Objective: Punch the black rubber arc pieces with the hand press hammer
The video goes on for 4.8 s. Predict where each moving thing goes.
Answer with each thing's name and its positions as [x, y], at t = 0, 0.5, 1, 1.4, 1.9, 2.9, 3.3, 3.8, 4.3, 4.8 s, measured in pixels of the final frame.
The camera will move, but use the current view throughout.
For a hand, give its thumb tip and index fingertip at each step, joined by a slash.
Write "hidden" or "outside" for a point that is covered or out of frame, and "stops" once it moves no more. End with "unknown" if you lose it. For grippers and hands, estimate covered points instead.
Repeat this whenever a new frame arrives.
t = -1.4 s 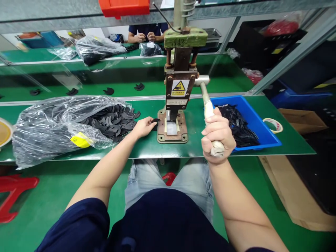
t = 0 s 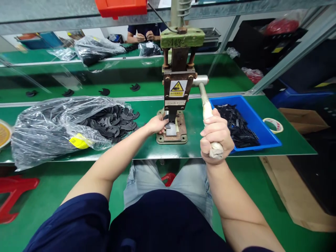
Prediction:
press lever with taped handle: [208, 112] [207, 112] [206, 111] [206, 112] [206, 112] [232, 97] [248, 60] stops
black rubber arc piece: [166, 122] [169, 122] [169, 122] [169, 122] [169, 122] [169, 122] [171, 130] [178, 144] [172, 141] [169, 145]
black rubber arc piece: hidden [140, 128] [148, 128] [156, 123] [162, 118] [163, 120] [160, 130] [165, 146] stops
left hand: [172, 120]/[167, 122] [139, 124]/[135, 126] [146, 131]/[145, 129] [158, 126]/[151, 125] [167, 119]/[161, 121] [167, 120]/[161, 122] [165, 130]/[157, 133] [175, 144]/[163, 145] [170, 139]/[162, 137] [166, 138]/[158, 143]
right hand: [200, 139]/[204, 142] [200, 137]/[204, 140] [200, 138]/[203, 140] [200, 138]/[203, 141] [200, 138]/[204, 140] [223, 117]/[243, 84] [177, 137]/[180, 129] [169, 150]/[172, 148] [173, 147]/[172, 145] [174, 149]/[172, 142]

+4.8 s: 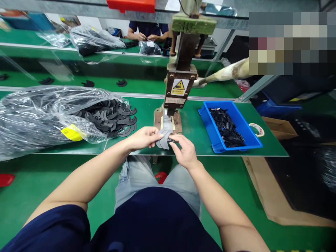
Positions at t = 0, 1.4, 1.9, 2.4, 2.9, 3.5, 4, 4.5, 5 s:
press lever with taped handle: [242, 69] [242, 69] [242, 69] [242, 69] [242, 69] [258, 62] [212, 108] [205, 110] [206, 111]
black rubber arc piece: [166, 141] [146, 88] stops
black rubber arc piece: [162, 139] [145, 87] stops
thin black plastic strip: hidden hidden [222, 134] [230, 130] [176, 151] [166, 119] [167, 118] hidden hidden
left hand: [165, 134]/[156, 138] [153, 126]/[150, 133] [152, 128]/[149, 134] [149, 126]/[148, 131] [174, 155]/[176, 148] [162, 120]/[164, 119] [165, 120]/[167, 121] [137, 111]/[137, 107] [134, 115]/[135, 111]
right hand: [172, 144]/[170, 137] [215, 128]/[219, 124] [220, 132]/[224, 131] [231, 129]/[228, 127] [180, 152]/[177, 148] [286, 71]/[272, 43] [207, 125]/[211, 134] [200, 135]/[199, 137] [200, 135]/[199, 136]

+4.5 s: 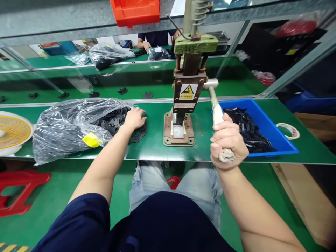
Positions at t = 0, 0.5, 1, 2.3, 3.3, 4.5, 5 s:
black rubber arc piece: [144, 115] [146, 117] [166, 117] [174, 123] [176, 126] stops
black rubber arc piece: hidden hidden hidden hidden hidden [164, 123] [170, 121]
left hand: [147, 118]/[147, 114] [145, 121]/[145, 118] [166, 117]/[159, 118] [180, 125]/[176, 122] [181, 125]/[177, 124] [165, 125]/[159, 122] [175, 123]/[168, 123]

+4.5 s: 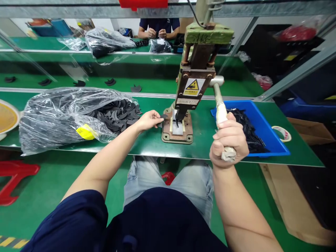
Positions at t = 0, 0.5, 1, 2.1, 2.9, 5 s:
press lever with taped handle: [222, 113] [222, 114] [222, 114] [276, 62] stops
black rubber arc piece: [177, 122] [177, 122] [177, 122] [180, 143] [178, 144] [166, 87]
black rubber arc piece: [163, 119] [171, 117] [171, 116] [166, 143] [172, 145] [166, 87]
left hand: [165, 121]/[159, 118] [175, 120]/[168, 119] [176, 121]/[169, 119] [178, 141]/[169, 141] [176, 144]/[168, 134] [157, 131]/[155, 131]
right hand: [213, 141]/[216, 144] [216, 142]/[216, 145] [217, 142]/[217, 144] [174, 144]/[176, 142] [179, 150]/[178, 147] [249, 130]/[247, 129]

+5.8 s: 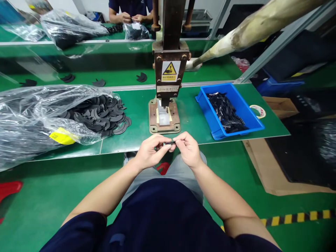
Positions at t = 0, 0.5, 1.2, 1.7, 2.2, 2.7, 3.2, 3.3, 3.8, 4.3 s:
press lever with taped handle: [247, 34] [247, 34] [204, 93] [202, 95] stops
thin black plastic strip: [169, 143] [160, 123] [162, 111] hidden hidden hidden hidden hidden hidden hidden
black rubber arc piece: hidden hidden hidden [120, 106] [120, 106] [152, 112] [159, 110] [159, 110] [160, 111] [162, 111]
left hand: [170, 146]/[172, 141] [157, 125]/[158, 123] [160, 113]/[163, 112] [123, 110]/[123, 105] [121, 110]/[118, 107] [151, 114]/[145, 114] [164, 109]/[156, 109] [165, 108]/[156, 109] [166, 111]/[161, 109] [125, 110]/[124, 108]
right hand: [177, 141]/[174, 140] [191, 122]/[189, 117] [201, 115]/[203, 121] [197, 127]/[193, 124] [201, 124]/[192, 120] [199, 122]/[196, 126] stops

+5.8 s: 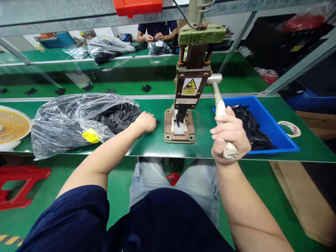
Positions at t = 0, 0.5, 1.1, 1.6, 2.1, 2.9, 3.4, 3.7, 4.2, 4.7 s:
press lever with taped handle: [221, 110] [221, 110] [220, 110] [219, 110] [220, 110] [247, 83] [271, 59] stops
black rubber arc piece: [177, 121] [177, 121] [177, 121] [177, 121] [177, 121] [177, 121] [184, 141] [179, 140] [177, 136] [180, 143]
black rubber arc piece: [156, 122] [158, 122] [169, 118] [171, 117] [171, 118] [170, 122] [173, 140] [171, 139] [172, 137] [175, 142]
left hand: [156, 125]/[153, 124] [155, 122]/[155, 121] [171, 117]/[167, 120] [176, 119]/[169, 121] [177, 120]/[169, 121] [174, 119]/[167, 123] [179, 140]/[171, 142] [179, 139]/[168, 141] [176, 142]/[167, 147] [179, 144]/[172, 142]

